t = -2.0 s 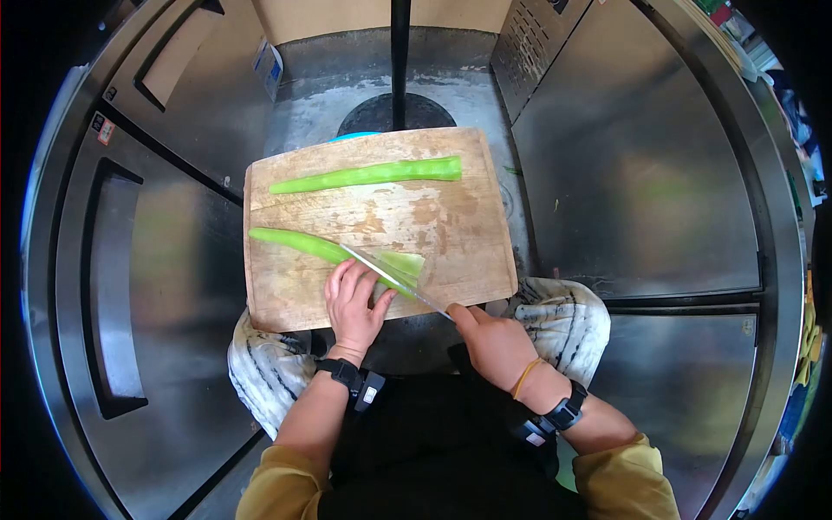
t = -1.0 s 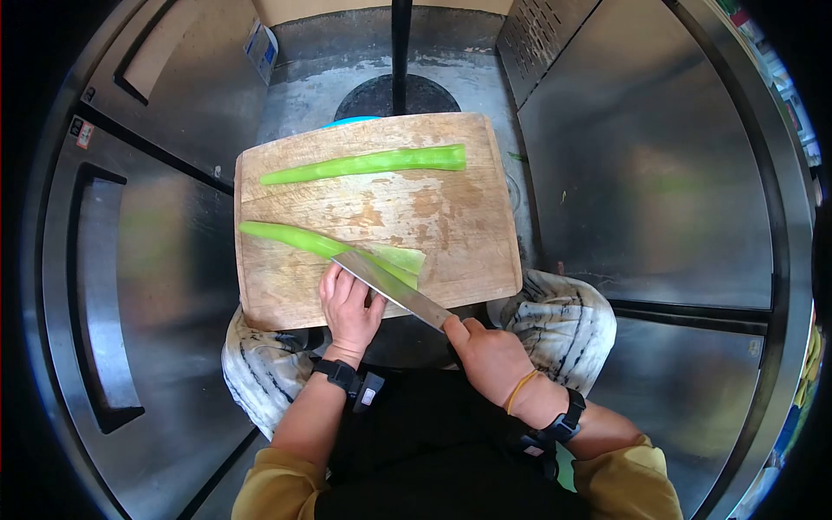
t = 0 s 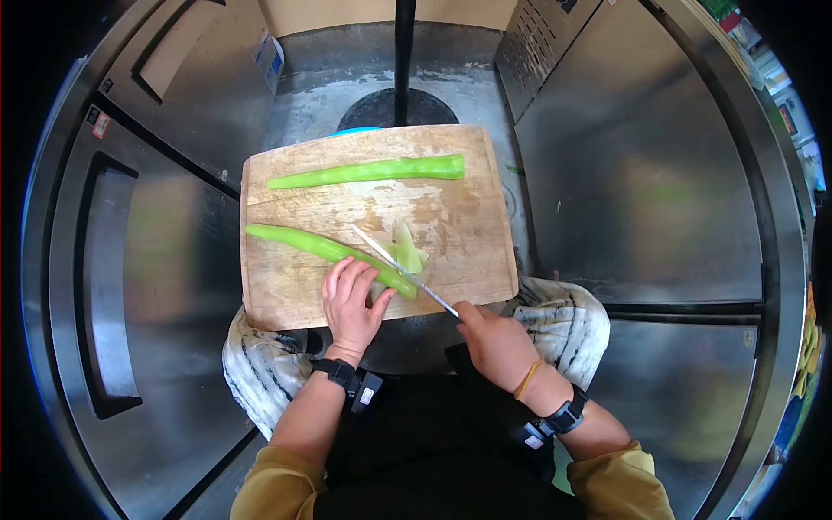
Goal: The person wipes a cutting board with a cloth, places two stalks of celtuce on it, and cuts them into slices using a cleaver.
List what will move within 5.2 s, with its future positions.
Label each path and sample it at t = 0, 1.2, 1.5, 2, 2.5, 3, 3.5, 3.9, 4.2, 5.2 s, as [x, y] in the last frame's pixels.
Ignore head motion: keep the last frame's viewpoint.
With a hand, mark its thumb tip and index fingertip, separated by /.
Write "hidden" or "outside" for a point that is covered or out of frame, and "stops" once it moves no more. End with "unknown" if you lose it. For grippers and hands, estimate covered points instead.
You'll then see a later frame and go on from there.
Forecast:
steel cleaver: [404, 270] [393, 289] [389, 271] [402, 259] [402, 283] [405, 279] [398, 283] [394, 280] [389, 258] [394, 276]
right hand: [467, 330]/[463, 316] [462, 346]/[454, 332] [449, 319]/[443, 303] [457, 317]/[459, 306] [465, 338]/[462, 324] [465, 334]/[463, 321] [472, 340]/[462, 326] [466, 333]/[455, 318] [442, 306]/[443, 294] [461, 333]/[453, 320]

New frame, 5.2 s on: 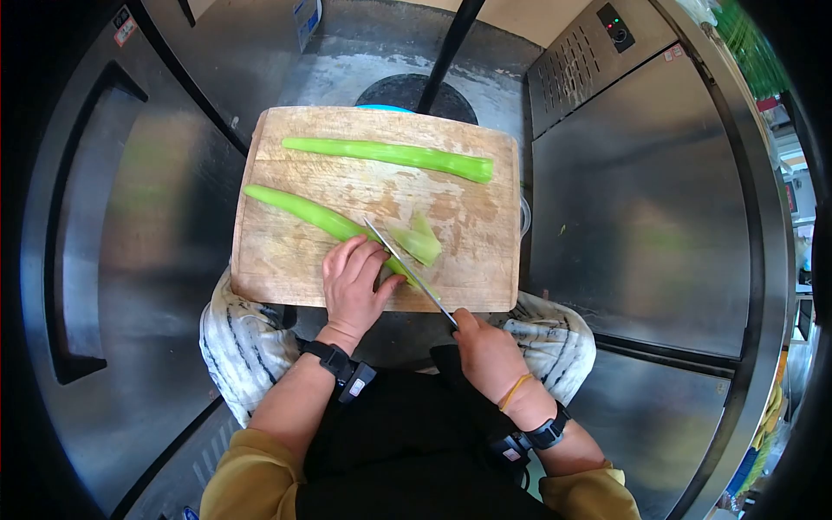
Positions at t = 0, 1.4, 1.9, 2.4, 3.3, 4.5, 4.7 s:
steel cleaver: [408, 269] [398, 255] [401, 240] [398, 253] [397, 227] [381, 229] [393, 224]
right hand: [467, 338]/[461, 324] [443, 319]/[446, 306] [445, 309]/[452, 298] [447, 320]/[450, 307] [436, 293]/[443, 279] [425, 287]/[428, 271] [430, 287]/[435, 271]

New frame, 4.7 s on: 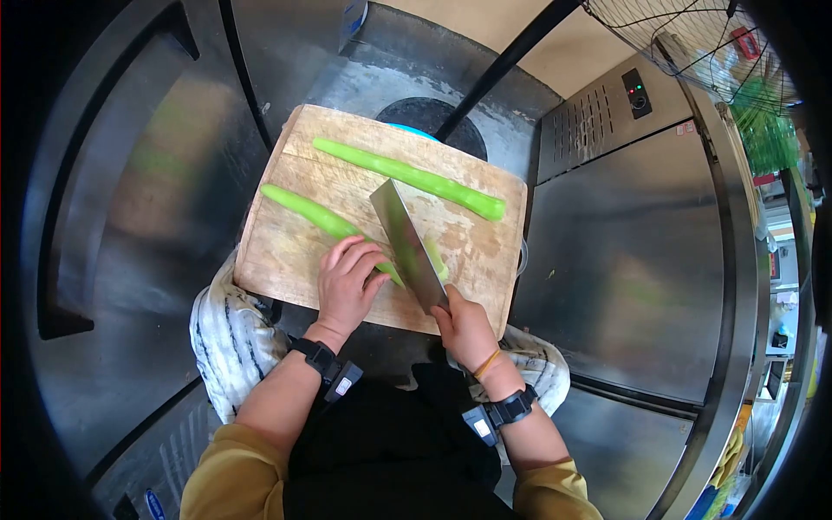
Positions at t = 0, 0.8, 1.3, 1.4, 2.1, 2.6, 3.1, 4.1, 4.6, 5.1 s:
steel cleaver: [408, 244] [400, 256] [388, 241] [398, 238] [396, 254] [387, 247] [394, 236] [379, 238] [391, 238] [388, 246]
left hand: [385, 276]/[382, 260] [384, 276]/[380, 261] [382, 273]/[378, 259] [381, 270]/[377, 256] [380, 271]/[374, 256] [381, 271]/[374, 256] [375, 266]/[372, 253] [377, 268]/[371, 251] [369, 260]/[367, 248] [368, 259]/[365, 247]
right hand: [434, 309]/[440, 295] [436, 322]/[440, 309] [421, 300]/[427, 287] [425, 299]/[432, 285] [434, 321]/[439, 310] [421, 310]/[425, 296] [426, 305]/[431, 288] [415, 298]/[420, 285] [426, 306]/[432, 294] [427, 310]/[432, 300]

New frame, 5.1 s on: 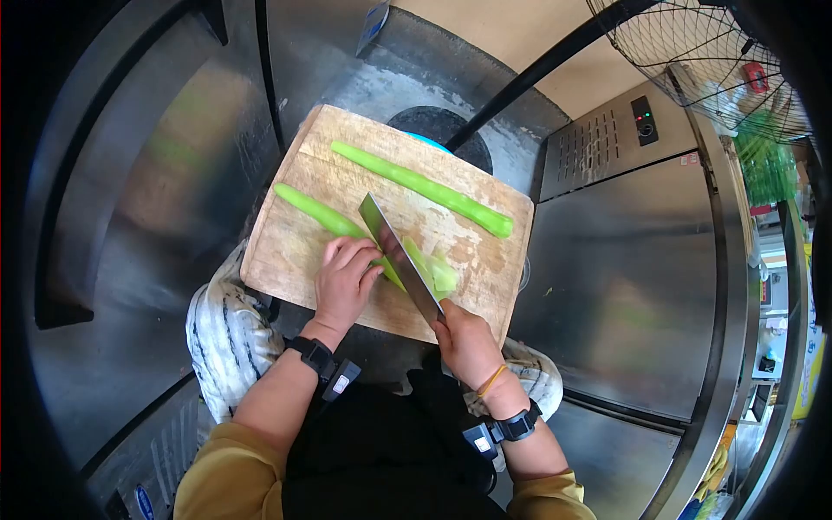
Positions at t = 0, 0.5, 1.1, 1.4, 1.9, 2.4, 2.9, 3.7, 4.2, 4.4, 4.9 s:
steel cleaver: [400, 256] [391, 250] [398, 247] [398, 251] [394, 250] [392, 233] [392, 242] [392, 231] [389, 241] [387, 240] [395, 226]
right hand: [435, 323]/[440, 313] [428, 314]/[432, 305] [432, 316]/[436, 302] [433, 319]/[438, 310] [429, 315]/[434, 304] [420, 295]/[423, 281] [428, 308]/[433, 298] [417, 295]/[423, 287] [427, 304]/[431, 294] [424, 303]/[426, 294] [417, 291]/[423, 281]

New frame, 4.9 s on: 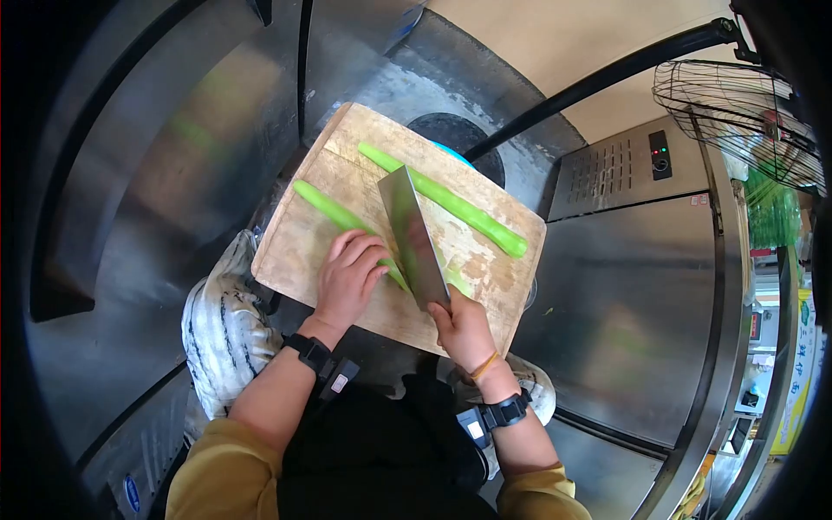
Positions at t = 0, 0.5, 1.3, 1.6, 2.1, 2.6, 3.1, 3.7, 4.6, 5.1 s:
steel cleaver: [413, 237] [404, 251] [407, 233] [401, 247] [393, 241] [406, 243] [414, 253] [406, 273] [388, 244] [399, 261]
peeled green celtuce stalk: [356, 226] [355, 225] [353, 224] [352, 223] [350, 222] [357, 234] [358, 245] [358, 246] [355, 242] [353, 241]
left hand: [383, 270]/[383, 256] [382, 267]/[382, 255] [379, 265]/[377, 252] [379, 264]/[377, 251] [378, 263]/[377, 251] [362, 258]/[372, 235] [374, 277]/[378, 262] [374, 275]/[374, 263] stops
right hand: [430, 306]/[436, 296] [436, 320]/[440, 311] [428, 307]/[434, 298] [434, 315]/[438, 308] [422, 305]/[426, 299] [425, 307]/[427, 296] [434, 319]/[439, 307] [436, 340]/[441, 331] [416, 307]/[420, 295] [432, 330]/[436, 315]

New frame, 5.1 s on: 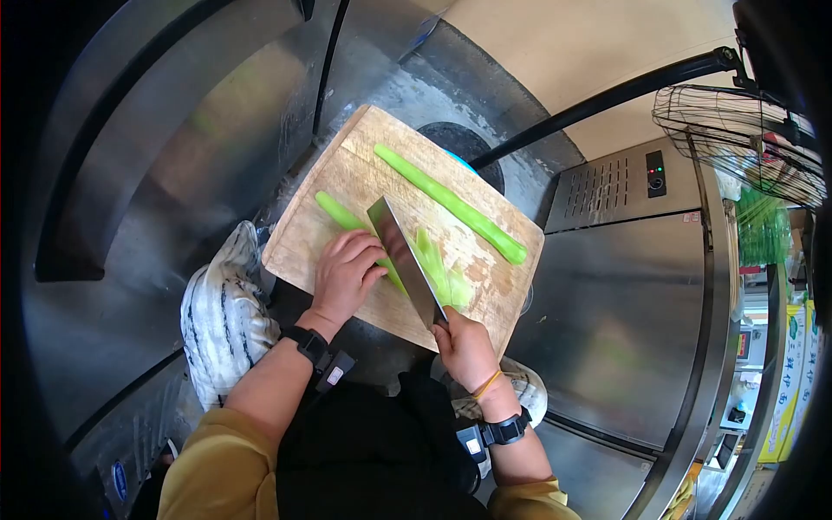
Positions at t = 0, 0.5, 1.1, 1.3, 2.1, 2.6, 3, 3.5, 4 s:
steel cleaver: [406, 260] [406, 260] [399, 254] [393, 241] [402, 257] [397, 237] [399, 249] [385, 236] [399, 241]
right hand: [435, 329]/[439, 315] [437, 327]/[442, 317] [427, 318]/[431, 308] [418, 305]/[422, 294] [432, 323]/[437, 313] [421, 299]/[427, 292] [430, 316]/[434, 302] [416, 300]/[418, 287] [427, 310]/[431, 300]

